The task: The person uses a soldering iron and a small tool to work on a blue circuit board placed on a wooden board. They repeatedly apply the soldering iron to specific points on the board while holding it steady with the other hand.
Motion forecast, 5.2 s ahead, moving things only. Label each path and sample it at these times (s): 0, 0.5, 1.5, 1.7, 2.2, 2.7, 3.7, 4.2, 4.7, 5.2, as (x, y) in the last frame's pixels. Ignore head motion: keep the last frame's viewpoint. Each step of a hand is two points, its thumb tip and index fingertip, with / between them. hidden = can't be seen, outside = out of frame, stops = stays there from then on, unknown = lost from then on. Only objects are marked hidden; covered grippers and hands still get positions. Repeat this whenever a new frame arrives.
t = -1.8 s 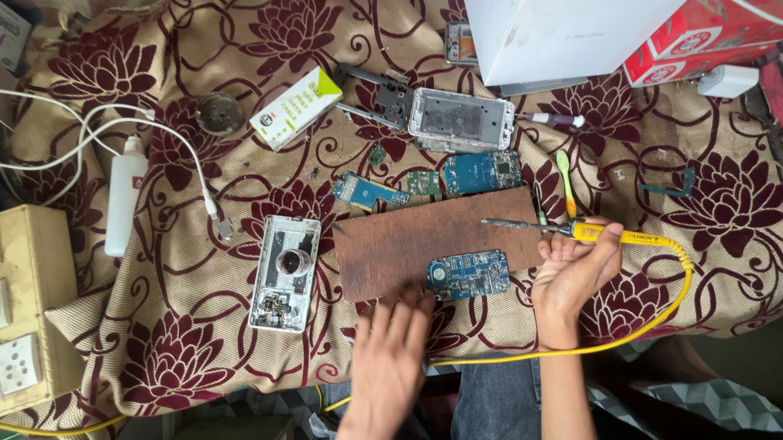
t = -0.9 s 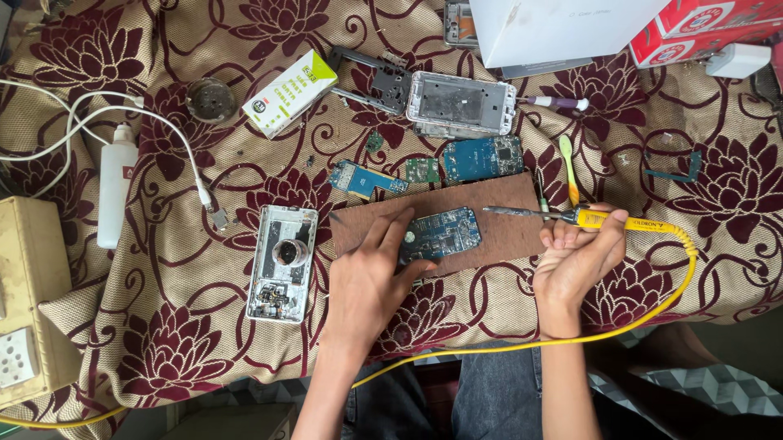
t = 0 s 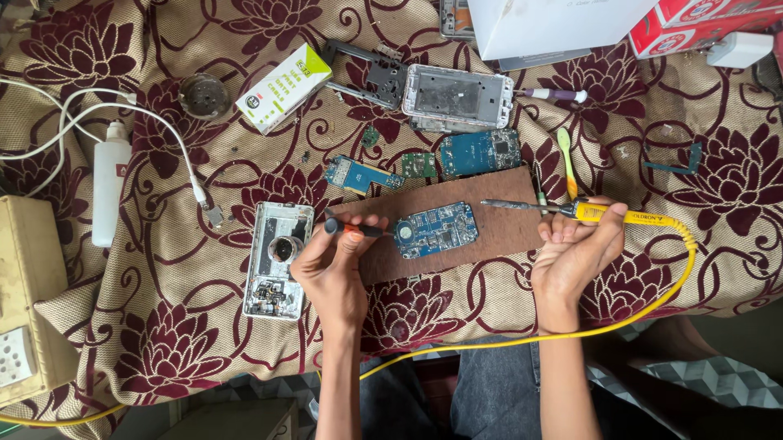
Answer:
yellow soldering iron: (592, 213) (592, 212) (576, 208) (574, 208) (570, 210) (572, 213) (574, 217) (573, 224) stops
small black and orange screwdriver: (360, 229) (364, 224) (393, 218) (392, 218) (392, 219) (390, 219) (392, 219) hidden hidden hidden
left hand: (359, 230)/(358, 221) (369, 227)/(366, 214) (392, 227)/(389, 203) (392, 227)/(389, 202) (396, 223)/(390, 198) (395, 223)/(389, 195) (386, 231)/(386, 194) (386, 232)/(388, 191) (441, 244)/(393, 202) (435, 248)/(391, 198)
right hand: (627, 209)/(590, 206) (626, 209)/(590, 205) (603, 197)/(578, 200) (602, 198)/(576, 201) (559, 193)/(554, 204) (558, 196)/(558, 203) (556, 204)/(558, 208) (560, 209)/(559, 216) stops

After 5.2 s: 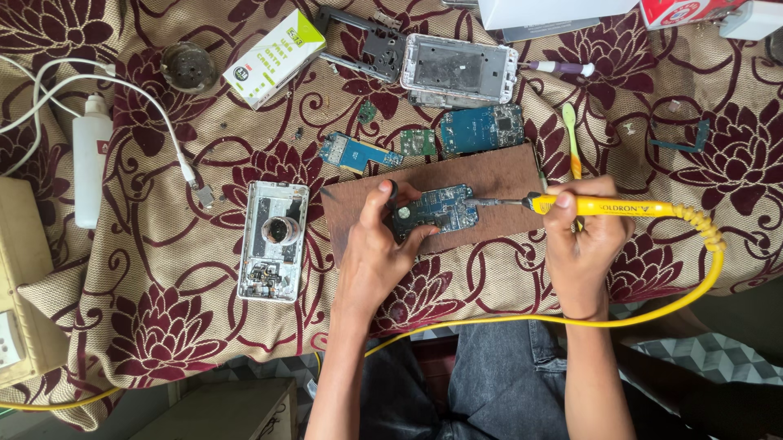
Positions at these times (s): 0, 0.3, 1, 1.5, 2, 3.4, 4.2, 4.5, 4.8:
yellow soldering iron: (575, 205) (575, 209) (575, 232) (578, 236) (576, 243) stops
left hand: (434, 229)/(389, 177) (433, 229)/(391, 179) (438, 229)/(398, 178) (439, 229)/(402, 179) stops
right hand: (561, 189)/(561, 196) (561, 192)/(560, 197) (564, 220)/(564, 216) (569, 224)/(566, 218) (565, 232)/(565, 222) (566, 237)/(567, 224) (568, 233)/(569, 223) stops

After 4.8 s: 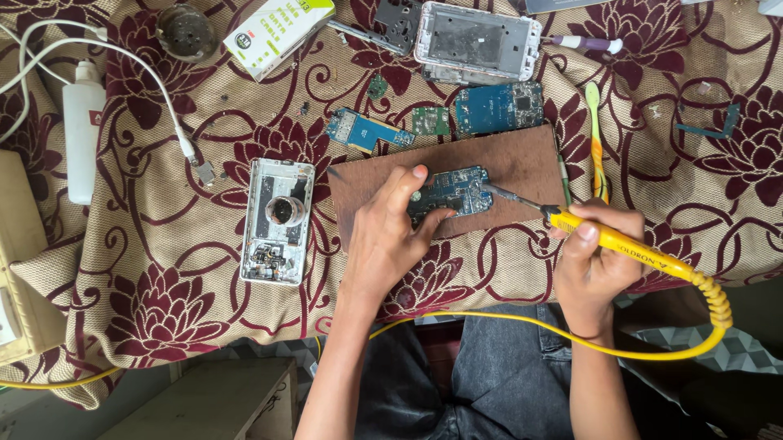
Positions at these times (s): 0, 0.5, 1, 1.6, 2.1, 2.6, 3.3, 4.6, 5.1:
yellow soldering iron: (591, 231) (587, 231) (587, 233) (590, 175) (582, 173) stops
left hand: (450, 211)/(417, 163) (449, 212)/(417, 164) (449, 211)/(417, 165) (450, 212)/(418, 163) (450, 211)/(417, 162) (450, 212)/(417, 160) (448, 212)/(413, 161) (439, 205)/(407, 160) (436, 201)/(405, 159)
right hand: (585, 219)/(585, 209) (579, 220)/(578, 207) (579, 221)/(580, 211) (573, 161)/(571, 174) (564, 160)/(563, 173) (563, 161)/(561, 170) (561, 161)/(561, 167) (565, 164)/(565, 175) (567, 165)/(567, 171)

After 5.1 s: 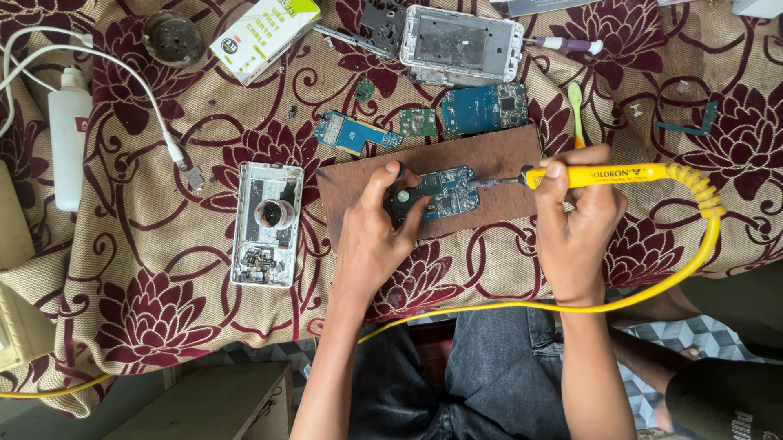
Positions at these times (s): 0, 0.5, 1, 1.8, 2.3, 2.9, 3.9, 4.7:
yellow soldering iron: (569, 176) (569, 179) (566, 180) (564, 180) (562, 167) (566, 163) (585, 182) (613, 190)
blue circuit board with round white spot: (437, 194) (436, 194) (434, 194) (434, 193) (433, 193) (434, 195) (430, 180) (432, 184)
small black and orange screwdriver: (399, 178) (399, 178) (398, 178) (394, 170) (392, 170) hidden hidden (386, 163)
left hand: (426, 202)/(394, 161) (426, 202)/(389, 159) (422, 200)/(394, 163) (434, 207)/(389, 149) (434, 208)/(388, 150) (440, 213)/(397, 152) (429, 201)/(384, 148) (427, 201)/(389, 147)
right hand: (553, 164)/(553, 169) (553, 167)/(554, 172) (553, 169)/(552, 173) (547, 169)/(547, 172) (540, 161)/(543, 167) (543, 168)/(549, 154) (619, 180)/(592, 170) (654, 197)/(619, 184)

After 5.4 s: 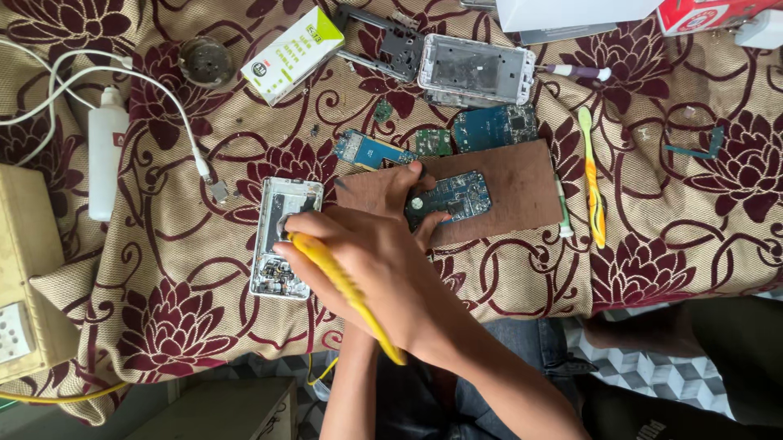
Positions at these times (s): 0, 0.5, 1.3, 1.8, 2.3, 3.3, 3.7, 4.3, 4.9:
yellow soldering iron: (313, 252) (307, 233) (642, 229) (598, 196) (590, 196) (582, 237) (580, 238) (579, 231) (574, 236)
small black and orange screwdriver: hidden hidden (254, 261) (255, 249) (311, 168) (505, 148) (424, 124) (416, 217) (364, 199)
small white flux jar: (294, 227) (294, 227) (294, 227) (277, 224) (336, 141) (522, 149) (532, 155) stops
left hand: (443, 213)/(417, 166) (448, 218)/(414, 169) (272, 246)/(187, 244) (283, 233)/(258, 215) (345, 158)/(318, 121) (507, 167)/(532, 132) (453, 157)/(459, 101) (439, 239)/(433, 189) (371, 201)/(391, 196)
right hand: (290, 257)/(301, 244) (277, 239)/(282, 219) (689, 224)/(645, 225) (619, 178)/(592, 190) (605, 176)/(584, 187) (577, 215)/(571, 218) (570, 216)/(567, 220) (560, 207)/(559, 212) (556, 209)/(554, 219)

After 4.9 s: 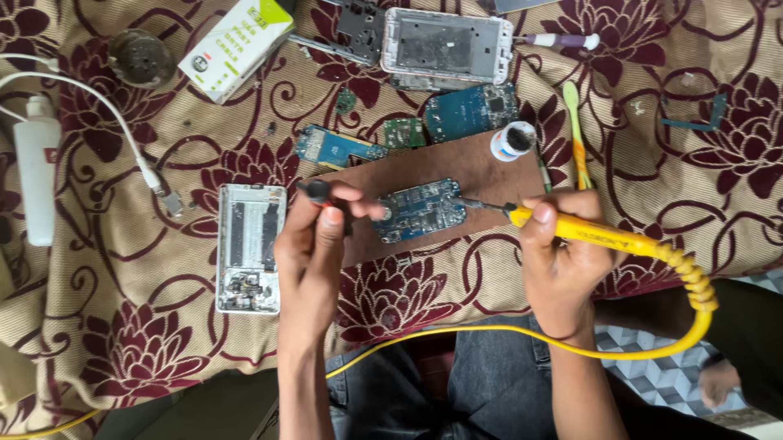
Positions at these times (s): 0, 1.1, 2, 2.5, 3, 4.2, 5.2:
yellow soldering iron: (563, 226) (567, 218) (557, 212) (553, 209) (554, 207) (556, 206) (561, 204)
left hand: (339, 203)/(363, 195) (341, 199)/(355, 195) (422, 223)/(362, 170) (424, 224)/(367, 169) (425, 223)/(377, 168) (424, 219)/(381, 165) (425, 220)/(383, 172)
right hand: (543, 197)/(542, 208) (544, 193)/(544, 202) (537, 190)/(538, 197) (533, 185)/(535, 196) (535, 183)/(538, 197) (536, 183)/(538, 199) (544, 179)/(543, 196)

